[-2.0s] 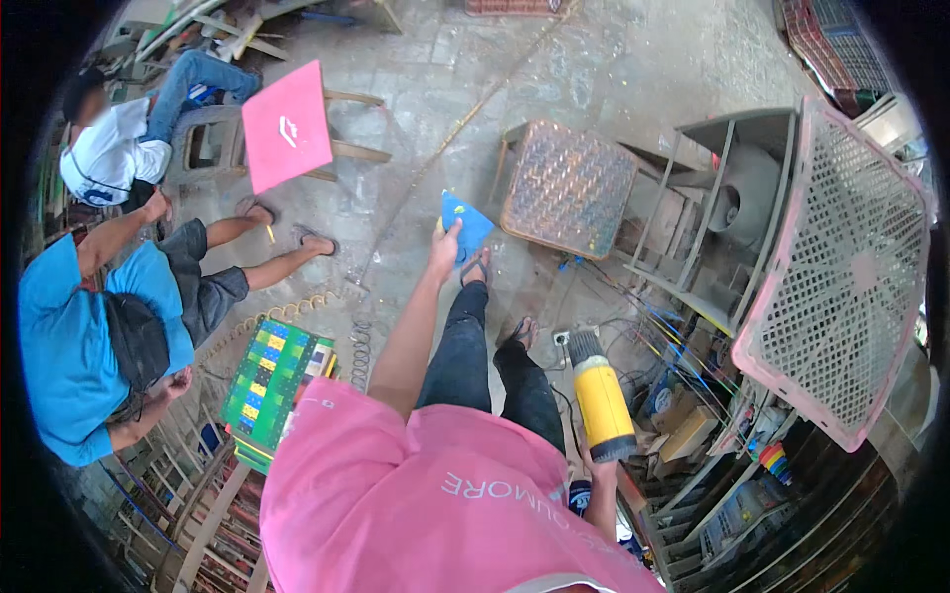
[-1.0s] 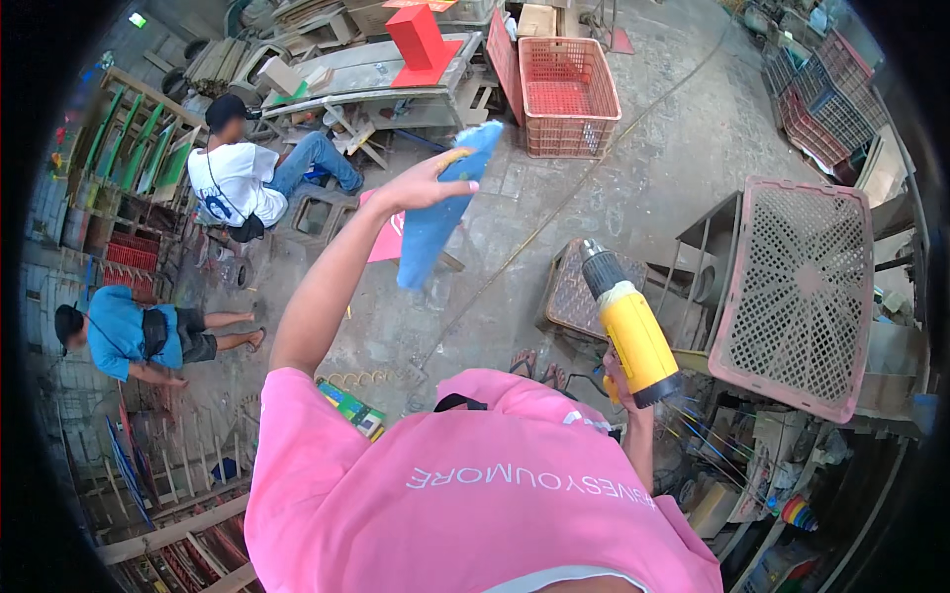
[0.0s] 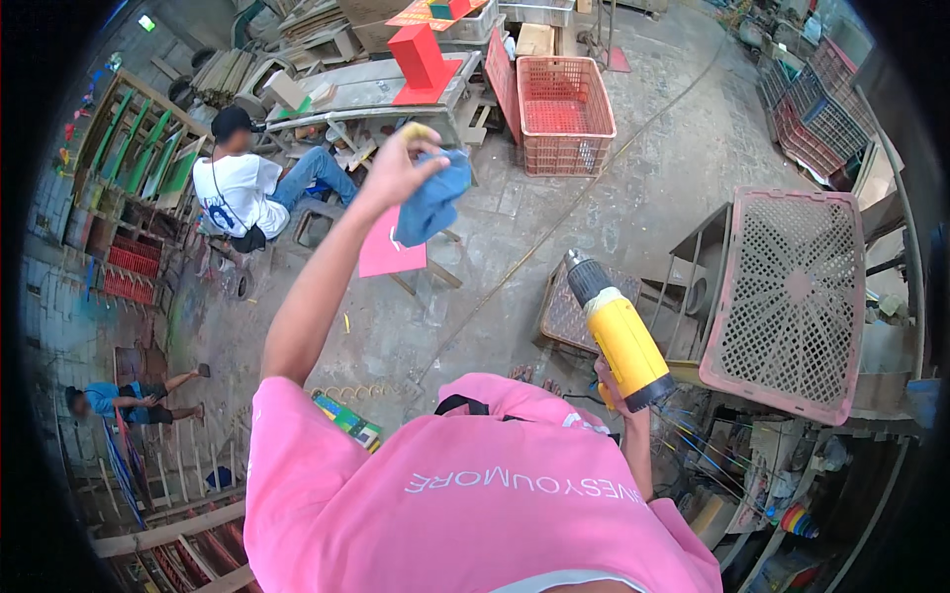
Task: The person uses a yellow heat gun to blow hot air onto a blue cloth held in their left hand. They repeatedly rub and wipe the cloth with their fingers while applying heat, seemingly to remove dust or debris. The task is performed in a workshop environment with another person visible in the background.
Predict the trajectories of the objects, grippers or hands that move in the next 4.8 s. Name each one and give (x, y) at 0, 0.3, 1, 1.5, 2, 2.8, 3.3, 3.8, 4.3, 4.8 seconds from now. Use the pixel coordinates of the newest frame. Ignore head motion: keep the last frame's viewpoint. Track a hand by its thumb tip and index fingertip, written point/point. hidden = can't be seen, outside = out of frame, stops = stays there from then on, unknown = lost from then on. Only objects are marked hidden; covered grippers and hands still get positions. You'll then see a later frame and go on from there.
blue denim cloth: (433, 199) (420, 219) (416, 175) (497, 221) (490, 188) (477, 142) (414, 184) (430, 232) (449, 217) (415, 207)
yellow heat gun: (619, 335) (609, 336) (591, 314) (636, 341) (611, 335) (552, 311) (551, 312) (535, 325) (565, 316) (555, 318)
left hand: (444, 165)/(440, 156) (432, 148)/(433, 140) (450, 122)/(457, 106) (521, 195)/(540, 146) (513, 133)/(537, 104) (472, 148)/(504, 105) (459, 152)/(483, 105) (460, 171)/(475, 118) (462, 161)/(475, 109) (464, 157)/(476, 103)
right hand: (596, 367)/(600, 360) (591, 369)/(594, 352) (568, 357)/(569, 339) (611, 374)/(613, 351) (586, 366)/(587, 354) (533, 351)/(532, 342) (531, 356)/(529, 339) (525, 362)/(529, 336) (544, 349)/(547, 327) (539, 349)/(538, 331)

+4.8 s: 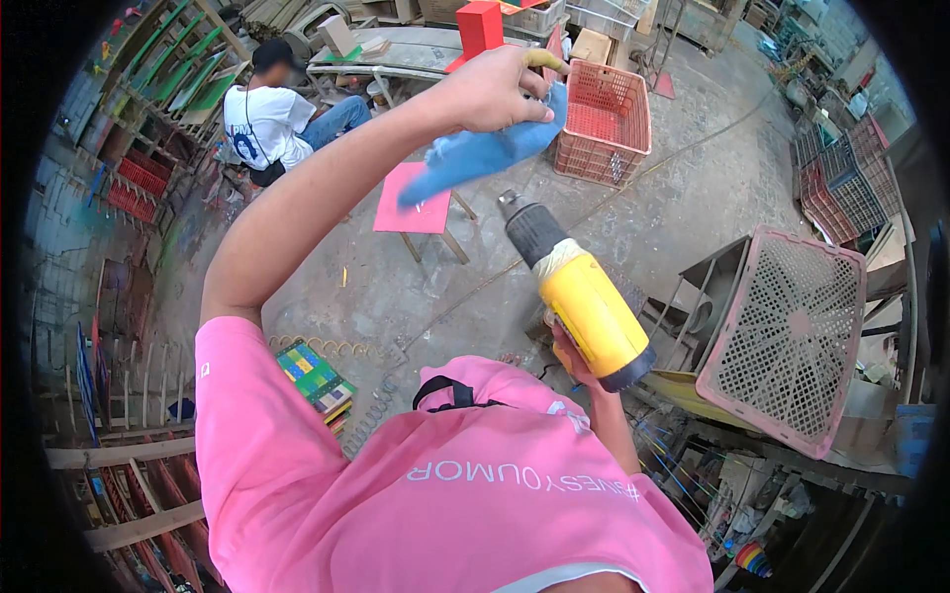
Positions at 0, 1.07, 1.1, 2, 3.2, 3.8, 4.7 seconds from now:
blue denim cloth: (482, 153) (578, 220) (579, 216) (583, 202) (567, 195) (559, 169) (576, 192)
yellow heat gun: (580, 296) (620, 316) (619, 314) (627, 296) (618, 293) (625, 298) (616, 302)
left hand: (544, 117)/(564, 75) (619, 222)/(621, 216) (620, 224)/(623, 218) (612, 198)/(629, 189) (615, 191)/(640, 191) (599, 184)/(636, 208) (630, 190)/(666, 190)
right hand: (558, 325)/(562, 306) (598, 335)/(599, 341) (596, 332)/(597, 338) (605, 310)/(597, 313) (596, 312)/(589, 309) (602, 315)/(597, 311) (595, 324)/(587, 310)

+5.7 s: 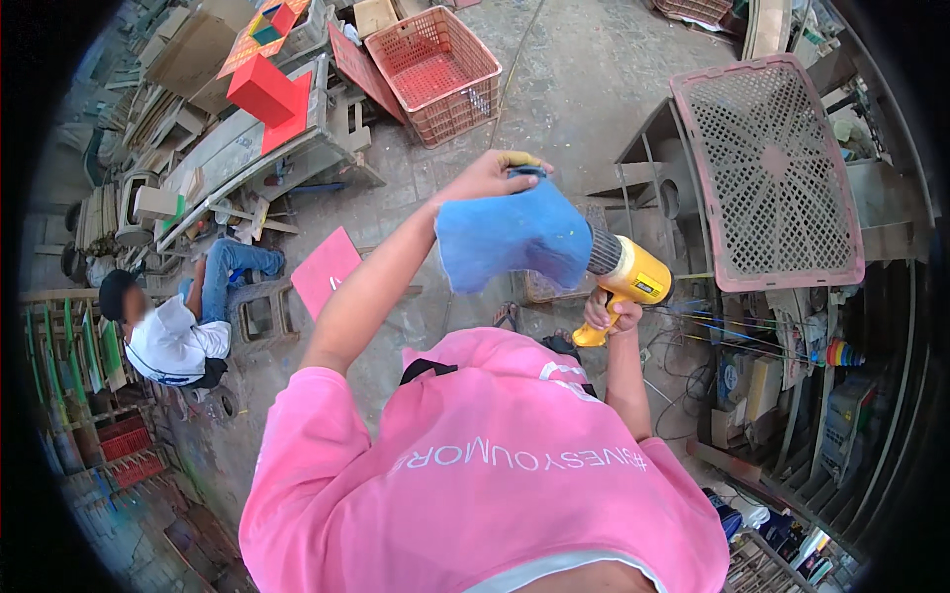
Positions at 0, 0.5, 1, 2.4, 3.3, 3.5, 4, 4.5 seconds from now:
blue denim cloth: (512, 237) (535, 222) (535, 215) (398, 191) (425, 160) (418, 173) (447, 215) (576, 237)
yellow heat gun: (626, 271) (636, 268) (635, 263) (614, 264) (558, 231) (558, 232) (598, 270) (652, 338)
left hand: (537, 181)/(548, 175) (510, 231)/(514, 217) (523, 241)/(523, 224) (419, 154)/(418, 169) (444, 150)/(455, 123) (441, 140)/(450, 126) (492, 167)/(496, 158) (592, 204)/(590, 203)
right hand: (620, 311)/(599, 295) (627, 305)/(609, 295) (621, 297)/(605, 284) (601, 299)/(594, 305) (544, 272)/(543, 268) (544, 274)/(542, 269) (582, 304)/(583, 300) (632, 359)/(632, 360)

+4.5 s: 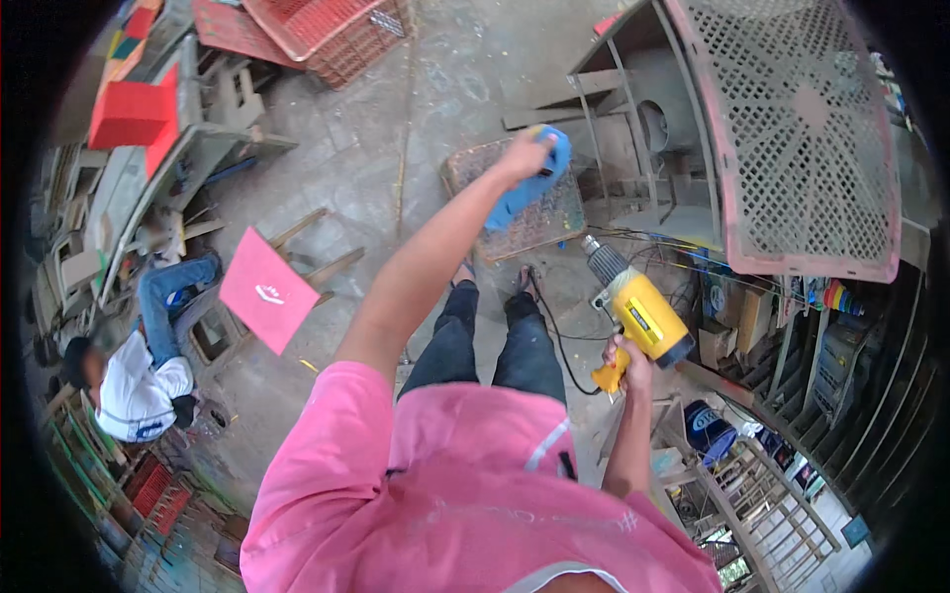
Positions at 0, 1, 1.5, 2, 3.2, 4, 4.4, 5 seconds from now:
blue denim cloth: (530, 181) (488, 265) (500, 243) (445, 216) (482, 239) (267, 481) (245, 574) outside
yellow heat gun: (640, 308) (606, 264) (614, 244) (633, 251) (577, 262) (539, 370) (473, 441) (430, 448)
left hand: (546, 136)/(543, 133) (549, 270)/(554, 260) (532, 241)/(538, 229) (490, 193)/(487, 189) (465, 225)/(457, 221) (177, 476)/(129, 441) (181, 591)/(150, 570) unknown
right hand: (617, 337)/(617, 335) (590, 291)/(594, 295) (601, 276)/(603, 276) (621, 290)/(624, 291) (575, 295)/(576, 296) (546, 424)/(535, 410) (488, 472)/(498, 466) (442, 475)/(441, 467)

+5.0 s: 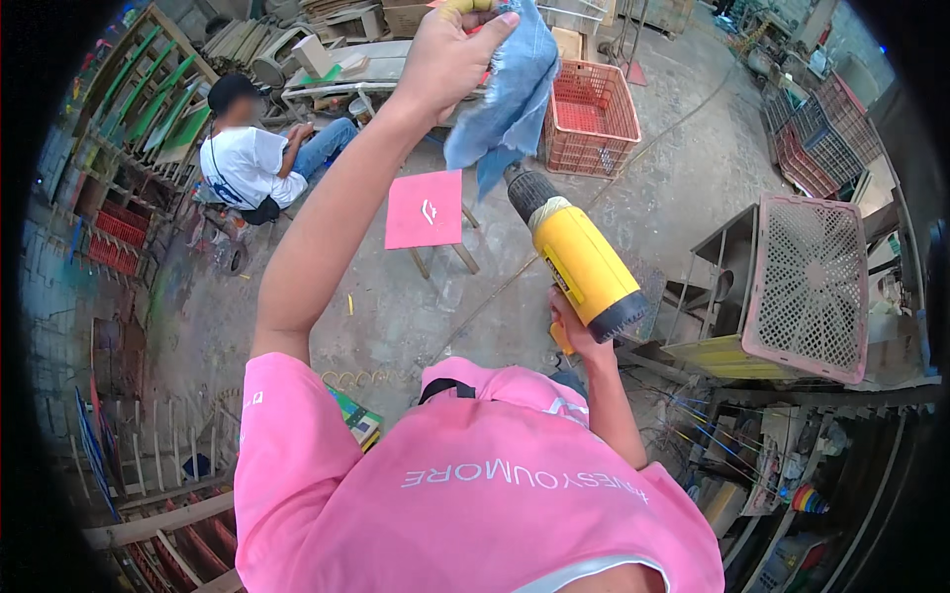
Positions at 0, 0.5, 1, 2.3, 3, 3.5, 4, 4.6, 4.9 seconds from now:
blue denim cloth: (509, 96) (503, 107) (454, 115) (367, 93) (433, 109) (403, 151) (434, 219) (500, 242) (532, 230)
yellow heat gun: (576, 258) (575, 269) (607, 281) (522, 250) (564, 239) (571, 228) (575, 259) (620, 282) (628, 291)
left hand: (509, 19)/(512, 14) (506, 11)/outside (512, 55)/(496, 13) (440, 52)/(444, 35) (478, 78)/(518, 31) (476, 98)/(548, 48) (506, 126)/(577, 91) (485, 124)/(523, 87) (441, 181)/(461, 152)
right hand: (548, 297)/(551, 293) (546, 301)/(549, 298) (577, 319)/(581, 307) (499, 293)/(505, 295) (532, 282)/(536, 271) (540, 275)/(539, 257) (553, 307)/(540, 270) (606, 330)/(575, 277) (600, 327)/(570, 307)

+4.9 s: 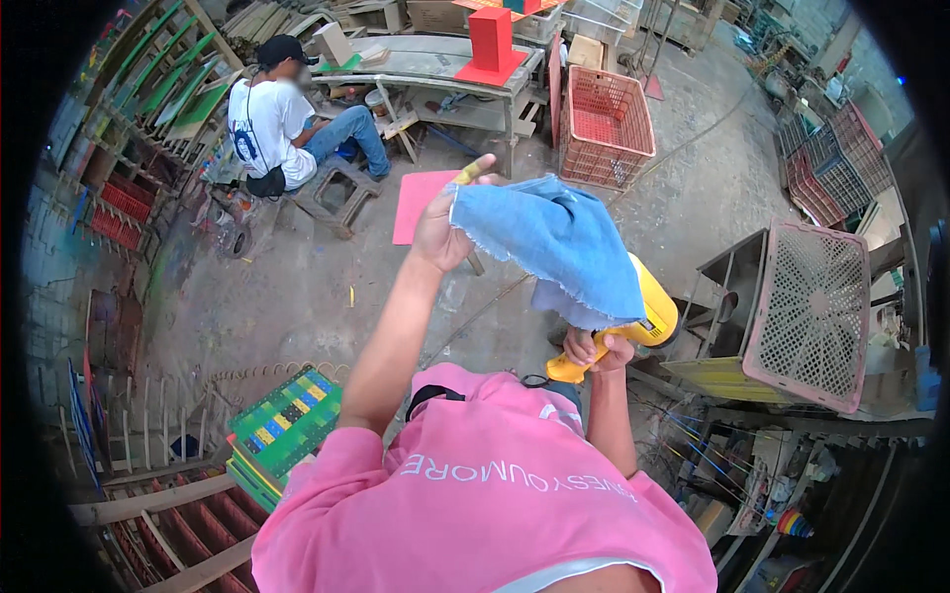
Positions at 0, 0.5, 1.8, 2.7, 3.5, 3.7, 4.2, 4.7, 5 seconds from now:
blue denim cloth: (552, 240) (513, 198) (338, 139) (358, 156) (285, 145) (276, 133) (216, 182) (248, 146) (205, 141)
yellow heat gun: (641, 308) (626, 289) (558, 280) (513, 255) (503, 276) (502, 276) (507, 275) (491, 283) (492, 279)
left hand: (465, 182)/(487, 155) (428, 207)/(435, 165) (356, 68)/(403, 9) (377, 75)/(377, 34) (306, 57)/(289, 56) (298, 51)/(286, 47) (252, 90)/(272, 69) (241, 43)/(252, 9) (226, 76)/(235, 54)
right hand: (611, 341)/(583, 319) (598, 322)/(583, 305) (535, 324)/(531, 307) (483, 300)/(489, 303) (483, 322)/(483, 304) (483, 322)/(482, 303) (483, 327)/(483, 302) (474, 341)/(468, 309) (472, 335)/(467, 315)

